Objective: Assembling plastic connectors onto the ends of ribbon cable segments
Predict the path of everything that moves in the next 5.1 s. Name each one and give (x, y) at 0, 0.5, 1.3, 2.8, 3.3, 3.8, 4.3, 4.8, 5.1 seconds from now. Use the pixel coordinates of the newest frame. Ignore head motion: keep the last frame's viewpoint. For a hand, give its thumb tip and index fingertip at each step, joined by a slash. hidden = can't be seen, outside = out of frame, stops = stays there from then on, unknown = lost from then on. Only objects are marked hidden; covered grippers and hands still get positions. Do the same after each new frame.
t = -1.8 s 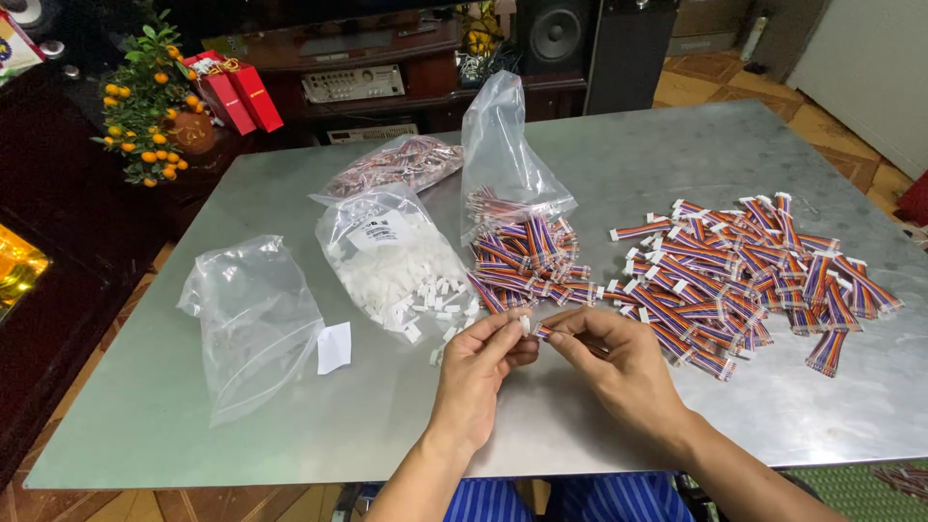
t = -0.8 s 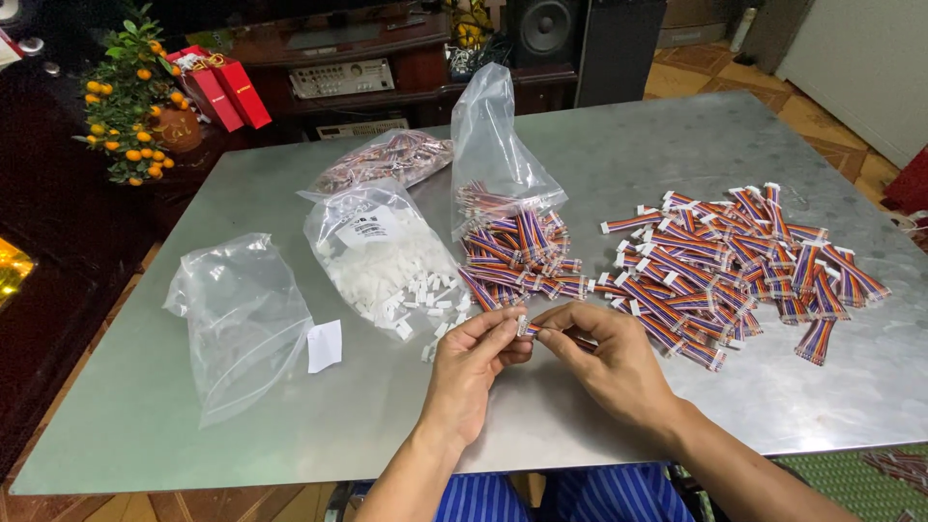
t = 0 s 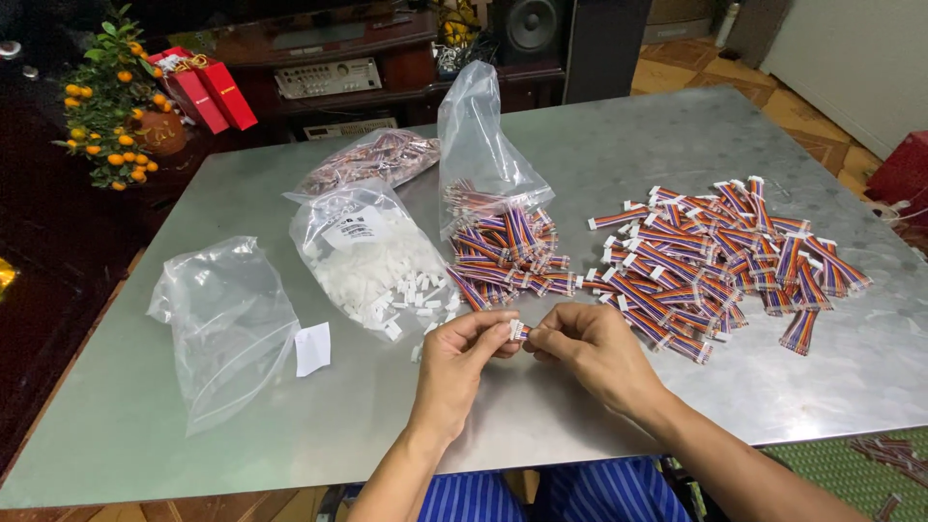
multicolored ribbon cable segment: hidden hidden hidden hidden hidden hidden (517, 228) (529, 259) (522, 313)
left hand: (508, 327)/(516, 312) (507, 341)/(515, 321) (512, 338)/(518, 319) (508, 325)/(509, 354) (501, 327)/(511, 336) (500, 321)/(505, 322) (508, 324)/(512, 326) (502, 318)/(522, 314) (524, 345)/(530, 329)
right hand: (533, 334)/(539, 353) (532, 341)/(531, 343) (527, 350)/(530, 353) (516, 343)/(525, 361) (530, 329)/(530, 342) (519, 240)/(542, 250) (503, 242)/(540, 249) (554, 278)/(558, 287) (540, 365)/(523, 350)

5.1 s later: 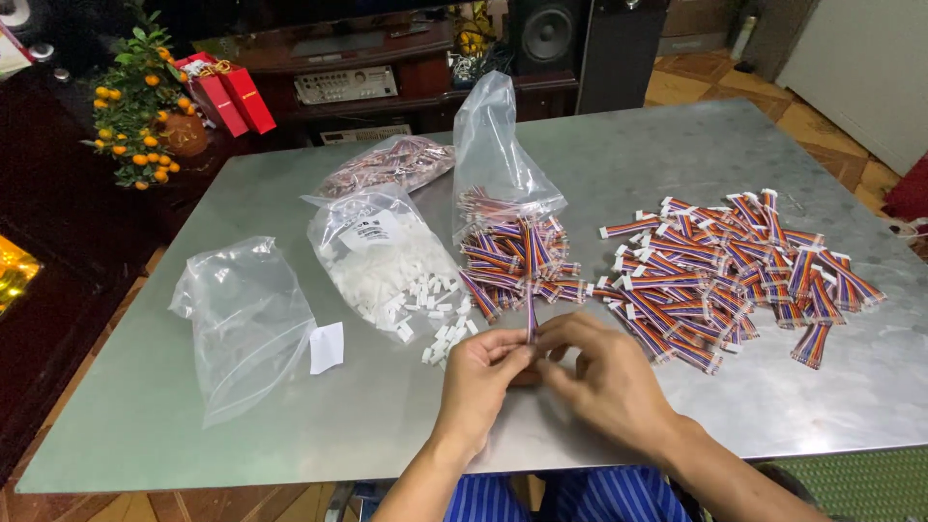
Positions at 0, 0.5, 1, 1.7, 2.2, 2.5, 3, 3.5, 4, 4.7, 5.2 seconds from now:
multicolored ribbon cable segment: (532, 318) (552, 325) (561, 364) (566, 379) (572, 333) (562, 337) (562, 339) (566, 341) (566, 345) (562, 350) (560, 353)
small white plastic connector: hidden hidden hidden hidden hidden hidden (471, 349) (523, 333) (532, 336) (540, 343) (539, 346)
small white plastic connector: hidden hidden hidden hidden hidden (459, 359) (501, 356) hidden hidden hidden hidden
left hand: (533, 350)/(540, 334) (544, 360)/(548, 356) (543, 345)/(545, 332) (548, 348)/(544, 355) (470, 332)/(470, 326) (453, 380)/(444, 369) (472, 360)/(467, 358) (524, 339)/(520, 332) (526, 335)/(532, 322) (531, 339)/(535, 328) (532, 341)/(537, 329)
right hand: (550, 370)/(533, 355) (544, 348)/(548, 360) (545, 346)/(561, 372) (537, 360)/(561, 382) (562, 331)/(570, 347) (555, 335)/(554, 342) (554, 340)/(551, 345) (556, 339)/(552, 352) (554, 344)/(549, 358) (553, 344)/(558, 364) (555, 349)/(557, 366)

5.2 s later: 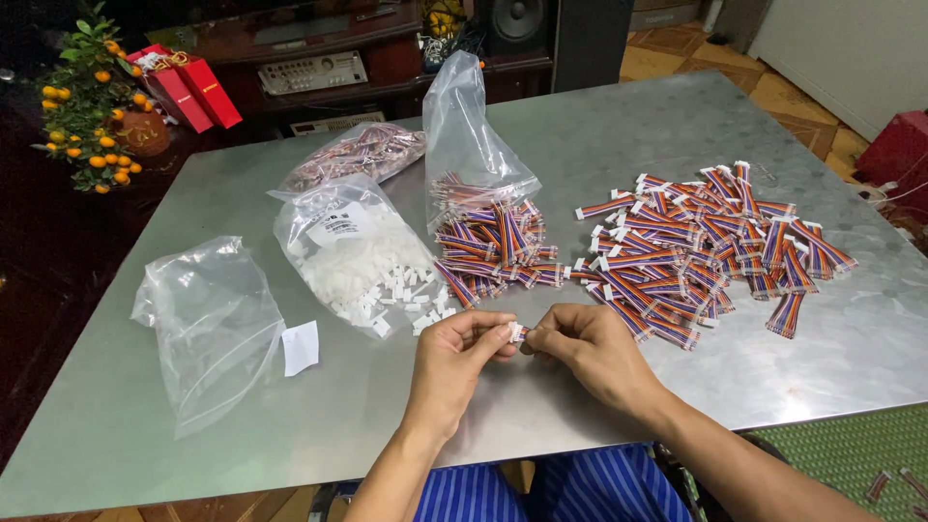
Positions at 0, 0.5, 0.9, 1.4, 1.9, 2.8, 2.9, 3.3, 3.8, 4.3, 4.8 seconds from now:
left hand: (509, 329)/(514, 317) (506, 338)/(511, 322) (506, 338)/(513, 322) (512, 338)/(516, 324) (508, 342)/(515, 325) (505, 337)/(515, 325) (508, 336)/(515, 323) (508, 336)/(515, 325) (508, 334)/(514, 322) (508, 334)/(514, 324) (507, 323)/(507, 350)

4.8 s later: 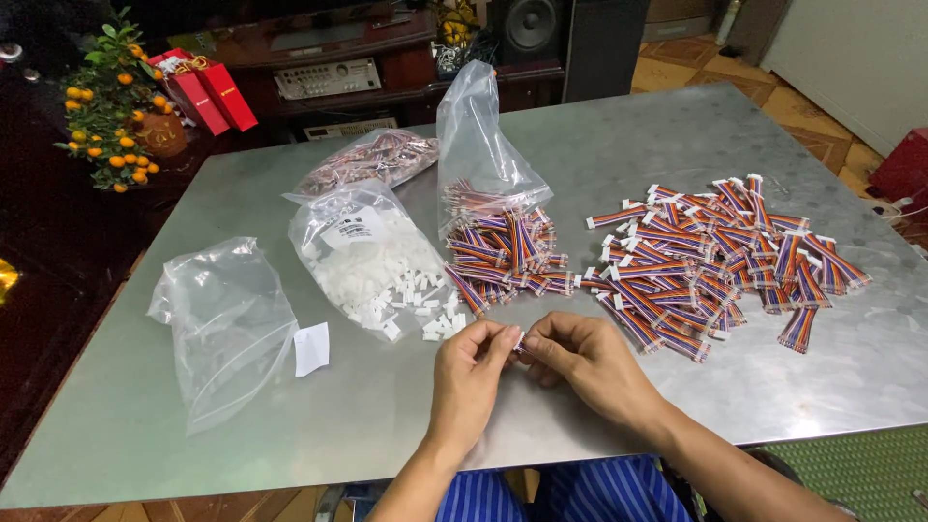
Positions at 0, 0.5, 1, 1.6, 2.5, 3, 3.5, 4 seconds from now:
multicolored ribbon cable segment: (536, 348) (536, 357) (530, 347) (629, 256) (635, 278) stops
small white plastic connector: (519, 341) (516, 341) (519, 339) (605, 250) (598, 275) stops
multicolored ribbon cable segment: hidden hidden hidden hidden (495, 308) (528, 322) (543, 347) (536, 372)
left hand: (517, 329)/(516, 356) (510, 328)/(509, 357) (511, 330)/(511, 355) (485, 317)/(498, 327) (520, 336)/(521, 351) (528, 355)/(537, 359) (546, 377)/(544, 386) (530, 340)/(528, 344)
right hand: (527, 339)/(528, 358) (523, 339)/(530, 361) (518, 345)/(528, 362) (594, 259)/(604, 242) (518, 365)/(527, 352) (526, 350)/(523, 352) (533, 333)/(543, 356) (516, 352)/(533, 379)

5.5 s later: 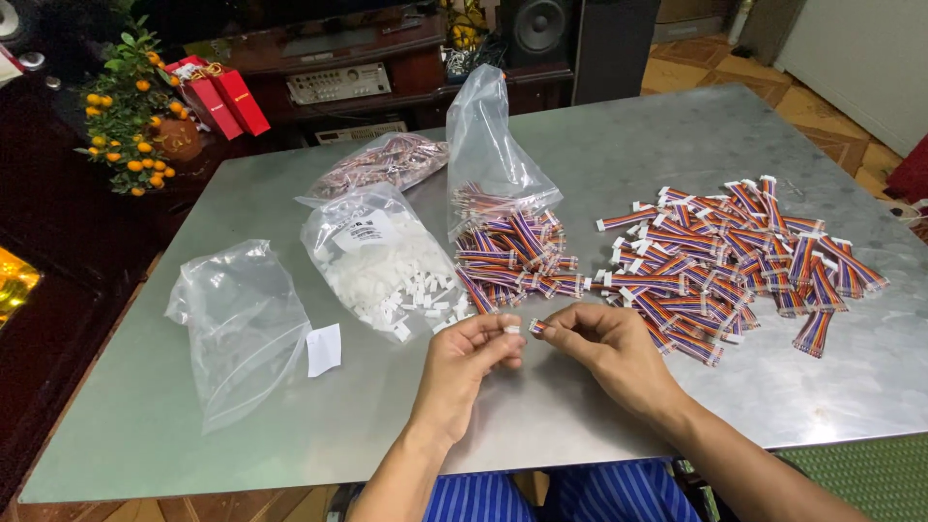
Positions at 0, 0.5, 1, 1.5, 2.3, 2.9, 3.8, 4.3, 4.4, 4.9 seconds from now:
multicolored ribbon cable segment: (557, 335) (549, 337) (552, 337) (550, 342) (549, 344) (549, 349) (537, 346) stops
small white plastic connector: (512, 331) (516, 324) (522, 328) (528, 337) stops
left hand: (517, 338)/(519, 322) (508, 324)/(515, 311) (513, 327)/(522, 312) (521, 333)/(529, 319) (521, 347)/(527, 328) (525, 350)/(532, 332) (521, 330)/(530, 343) (522, 332)/(529, 351) (519, 331)/(524, 356) (525, 331)/(534, 350)
right hand: (546, 329)/(544, 343) (539, 335)/(535, 348) (541, 337)/(534, 350) (542, 337)/(545, 356) (541, 341)/(539, 347) (536, 346)/(541, 356) (530, 342)/(532, 353) (534, 335)/(539, 357) (527, 349)/(533, 359) (532, 346)/(536, 362)

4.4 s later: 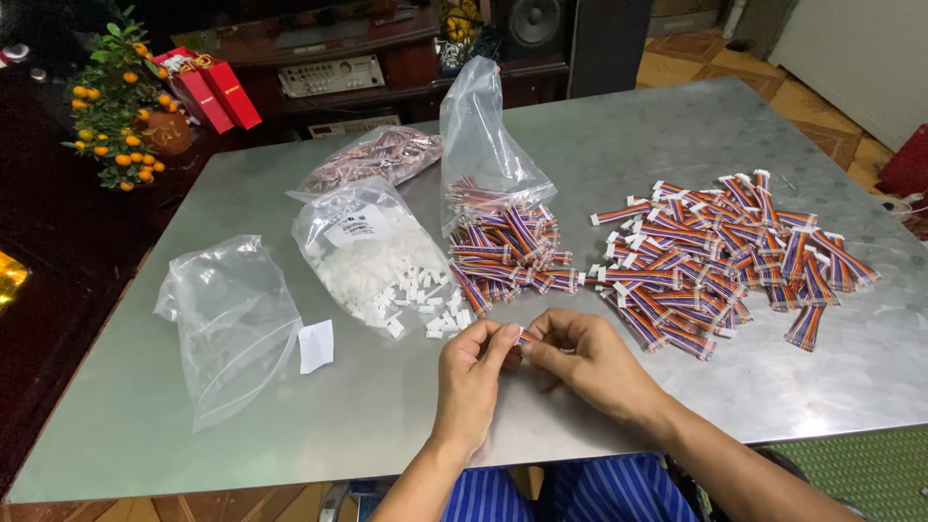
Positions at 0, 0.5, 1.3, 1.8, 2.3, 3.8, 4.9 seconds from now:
multicolored ribbon cable segment: (538, 347) (536, 343) (593, 300) (628, 274) stops
small white plastic connector: (519, 338) (524, 336) (571, 284) (598, 255) stops
multicolored ribbon cable segment: hidden hidden (541, 249) (527, 310) (547, 340) (539, 349) (553, 332)
left hand: (515, 326)/(520, 351) (521, 326)/(530, 345) (508, 319)/(519, 314) (525, 345)/(536, 348) (544, 361)/(547, 373) (521, 332)/(518, 341) (512, 325)/(516, 317)
right hand: (523, 345)/(529, 354) (528, 342)/(532, 358) (563, 247)/(572, 278) (531, 341)/(519, 335) (539, 337)/(545, 352) (527, 345)/(532, 368) (544, 332)/(541, 346)

